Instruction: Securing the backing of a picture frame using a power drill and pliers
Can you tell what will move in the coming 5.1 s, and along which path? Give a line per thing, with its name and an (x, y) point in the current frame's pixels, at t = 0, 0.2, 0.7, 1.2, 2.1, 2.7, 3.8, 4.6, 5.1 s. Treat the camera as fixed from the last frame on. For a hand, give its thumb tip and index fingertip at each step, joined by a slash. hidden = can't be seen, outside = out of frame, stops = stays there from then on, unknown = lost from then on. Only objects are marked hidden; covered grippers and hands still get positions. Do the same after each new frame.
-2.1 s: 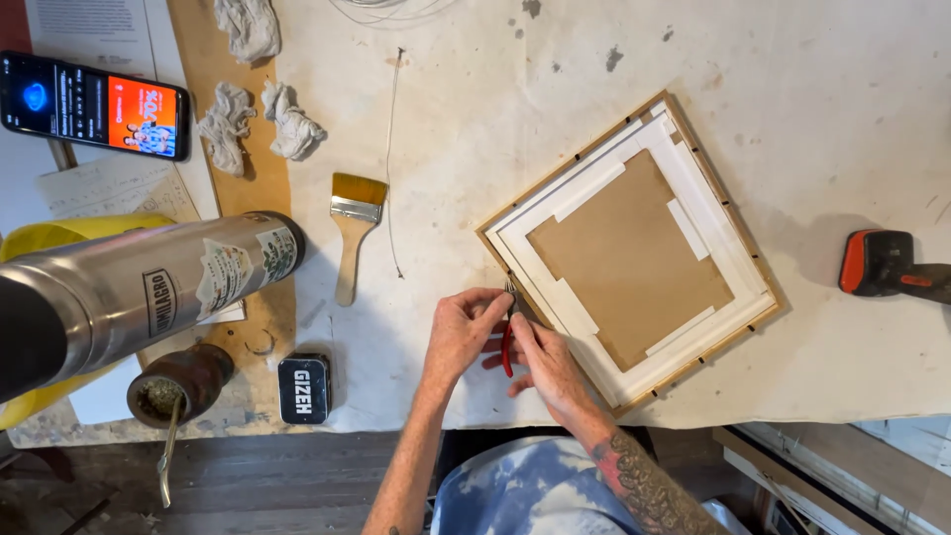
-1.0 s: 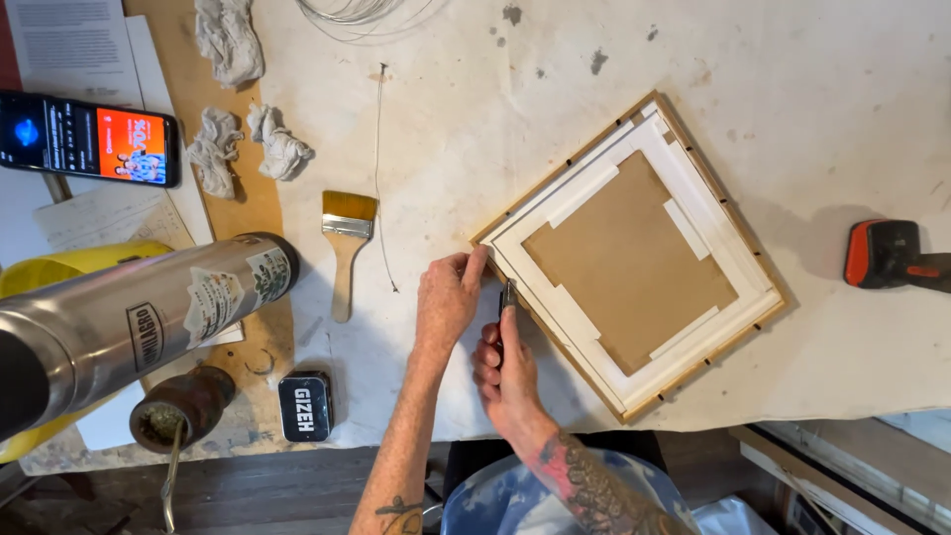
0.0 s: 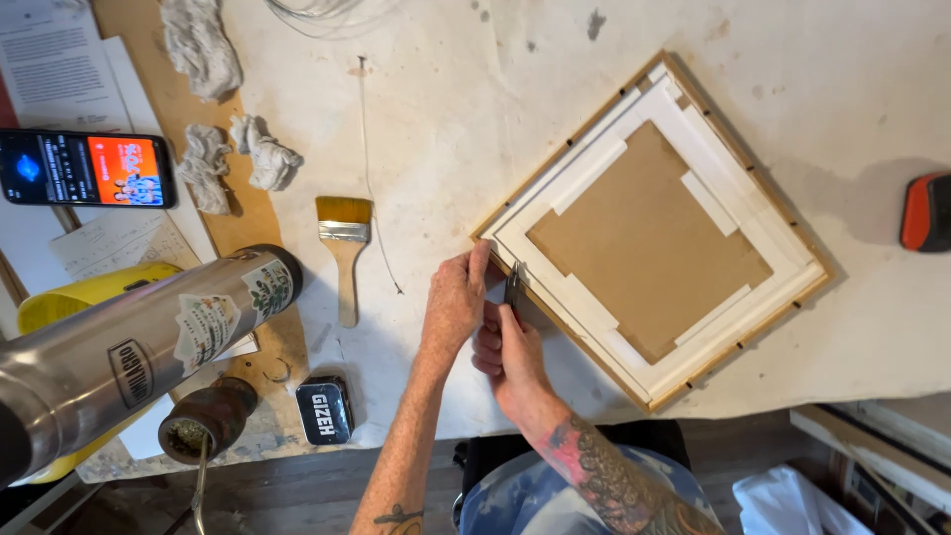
wooden picture frame: (648, 235) (652, 236) (660, 249) (660, 249) (652, 242) (642, 196) (647, 195) (649, 192) (643, 201)
small red-handled pliers: (513, 294) (512, 292) (512, 377) (516, 406) (827, 287) (572, 382) (541, 361) (573, 387) (533, 409)
left hand: (486, 241)/(488, 286) (481, 242)/(483, 285) (468, 280)/(498, 337) (470, 285)/(484, 355) (472, 267)/(458, 312) (520, 325)/(522, 316) (532, 301)/(529, 332) (529, 300)/(520, 324) (484, 298)/(494, 358)
right hand: (484, 299)/(497, 328) (483, 301)/(495, 328) (494, 381)/(487, 411) (514, 407)/(530, 455) (839, 279)/(797, 290) (574, 389)/(556, 399) (515, 357)/(523, 388) (543, 390)/(557, 420) (517, 409)/(513, 451)

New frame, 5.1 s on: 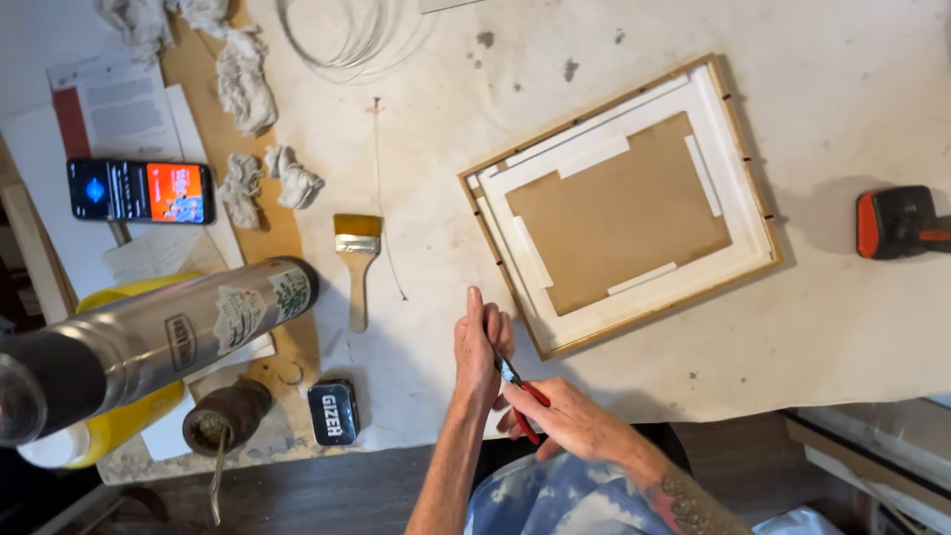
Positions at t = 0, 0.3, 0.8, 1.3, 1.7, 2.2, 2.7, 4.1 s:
small red-handled pliers: (519, 388) (518, 343) (495, 300) (497, 289) (494, 292) (493, 287) (519, 312) (480, 253)
left hand: (475, 289)/(484, 343) (421, 279)/(453, 321) (481, 265)/(481, 266) (498, 241)/(491, 251) (497, 239)/(492, 254) (493, 238)/(475, 282) (491, 241)/(475, 277) (423, 205)/(441, 235)
right hand: (503, 387)/(501, 429) (507, 344)/(490, 356) (487, 297)/(463, 314) (505, 291)/(490, 320) (498, 280)/(469, 313) (467, 296)/(475, 322) (486, 308)/(499, 353) (470, 245)/(445, 264)

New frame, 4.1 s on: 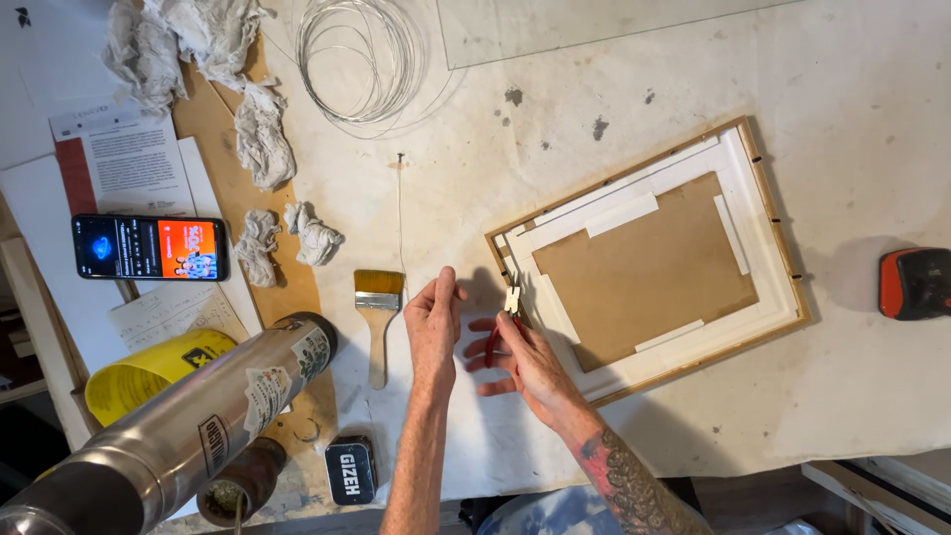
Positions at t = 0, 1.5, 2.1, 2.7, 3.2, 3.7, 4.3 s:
wooden picture frame: (645, 267) (649, 266) (652, 266) (651, 270) (664, 253) (701, 282) (706, 283)
small red-handled pliers: (508, 318) (500, 318) (495, 288) (515, 314) (519, 304) (592, 398) (562, 429)
left hand: (449, 269)/(467, 298) (496, 249)/(491, 261) (496, 247)/(498, 283) (495, 250)/(493, 282) (497, 257)/(495, 293) (557, 366)/(543, 306) (514, 350)/(542, 384)
right hand: (499, 313)/(470, 327) (503, 308)/(470, 333) (484, 292)/(484, 338) (489, 308)/(497, 345) (502, 317)/(511, 330) (567, 416)/(595, 436) (538, 439)/(552, 467)

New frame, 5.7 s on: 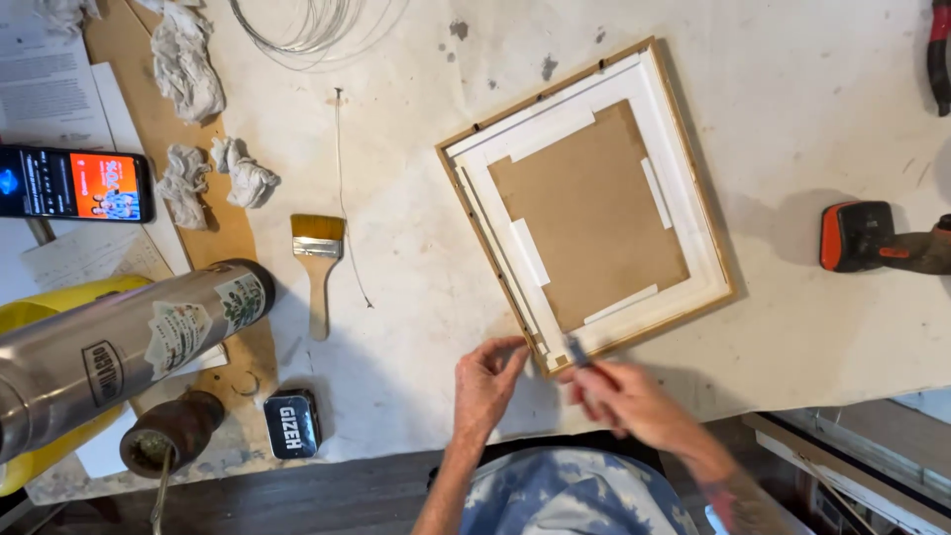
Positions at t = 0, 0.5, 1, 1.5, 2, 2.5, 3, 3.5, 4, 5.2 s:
small red-handled pliers: (587, 369) (544, 371) (523, 368) (525, 377) (521, 356) (508, 364) (542, 363) (546, 362) (542, 357) (533, 423)
left hand: (526, 348)/(528, 345) (522, 342)/(525, 342) (516, 310)/(503, 340) (518, 308)/(517, 330) (516, 306)/(501, 339) (512, 307)/(493, 339) (511, 325)/(504, 323) (504, 328)/(500, 322) (506, 328)/(505, 320) (469, 320)/(483, 370)
right hand: (580, 380)/(560, 385) (538, 366)/(527, 397) (527, 362)/(512, 392) (529, 361)/(507, 394) (494, 373)/(518, 394) (479, 364)/(498, 389) (524, 376)/(518, 381) (525, 377)/(535, 389) (529, 369)/(552, 391) (519, 432)/(514, 468)

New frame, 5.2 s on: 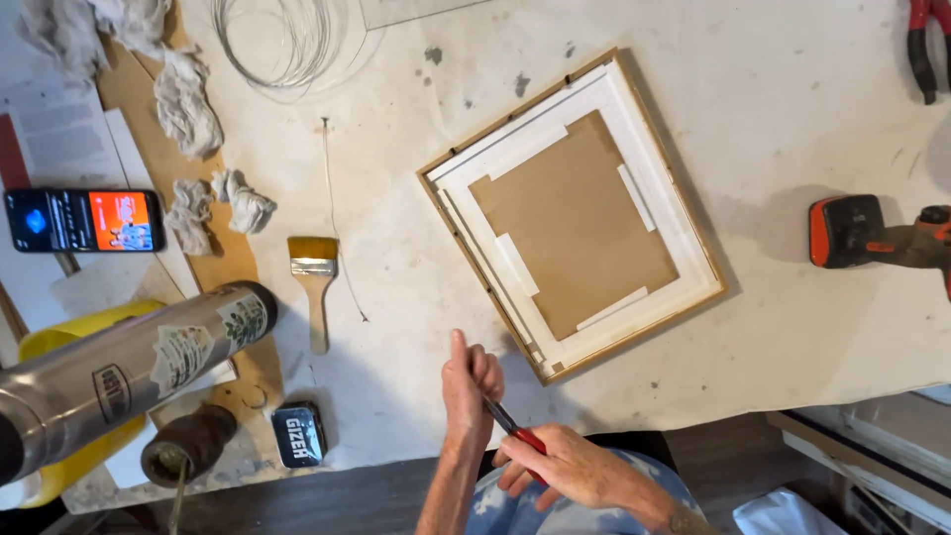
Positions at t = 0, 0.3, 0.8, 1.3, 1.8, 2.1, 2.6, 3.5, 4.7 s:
small red-handled pliers: (517, 432) (543, 378) (492, 341) (479, 332) (486, 329) (486, 332) (483, 326) (485, 317) (517, 311)
left hand: (457, 333)/(471, 381) (433, 325)/(445, 368) (465, 301)/(464, 306) (476, 311)/(475, 307) (470, 264)/(464, 289) (473, 257)/(471, 289) (479, 256)/(473, 285) (454, 281)/(458, 286) (473, 285)/(475, 284)
right hand: (502, 441)/(499, 476) (526, 382)/(506, 388) (482, 336)/(472, 361) (475, 328)/(460, 354) (484, 319)/(468, 352) (483, 316)/(464, 341) (481, 309)/(460, 338) (458, 324)/(475, 347) (507, 312)/(526, 332)

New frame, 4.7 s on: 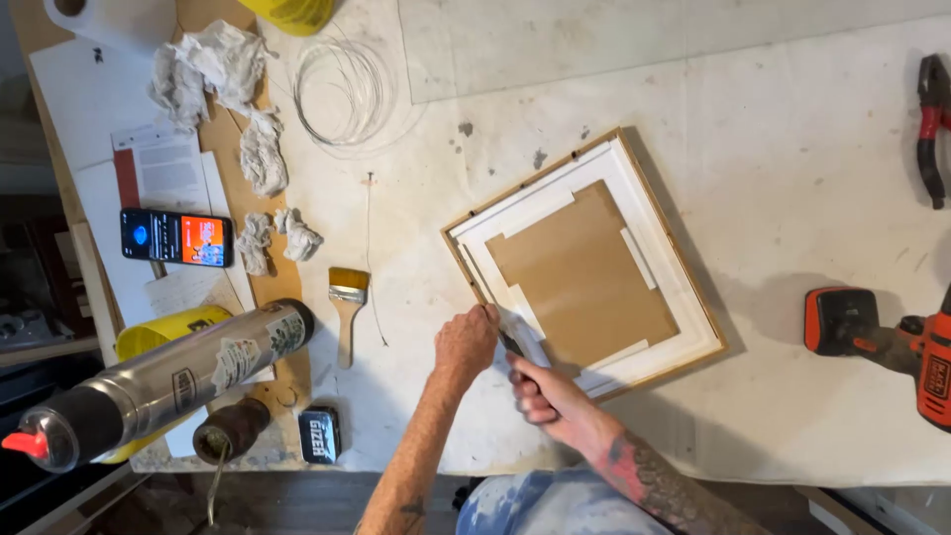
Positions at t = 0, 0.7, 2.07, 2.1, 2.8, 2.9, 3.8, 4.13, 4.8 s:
small red-handled pliers: (517, 357) (552, 363) (581, 416) (579, 419) (508, 467) (520, 462) (539, 371) (544, 378) (490, 415)
left hand: (483, 326)/(487, 325) (487, 324)/(489, 323) (495, 343)/(494, 341) (494, 345)/(492, 340) (450, 375)/(471, 416) (434, 366)/(457, 404) (518, 369)/(514, 364) (514, 369)/(512, 371) (455, 360)/(468, 404)
right hand: (508, 357)/(523, 377) (532, 366)/(546, 395) (560, 417)/(573, 453) (558, 420)/(572, 455) (501, 479)/(518, 495) (510, 476)/(506, 476) (528, 377)/(535, 385) (527, 384)/(533, 394) (471, 425)/(480, 422)

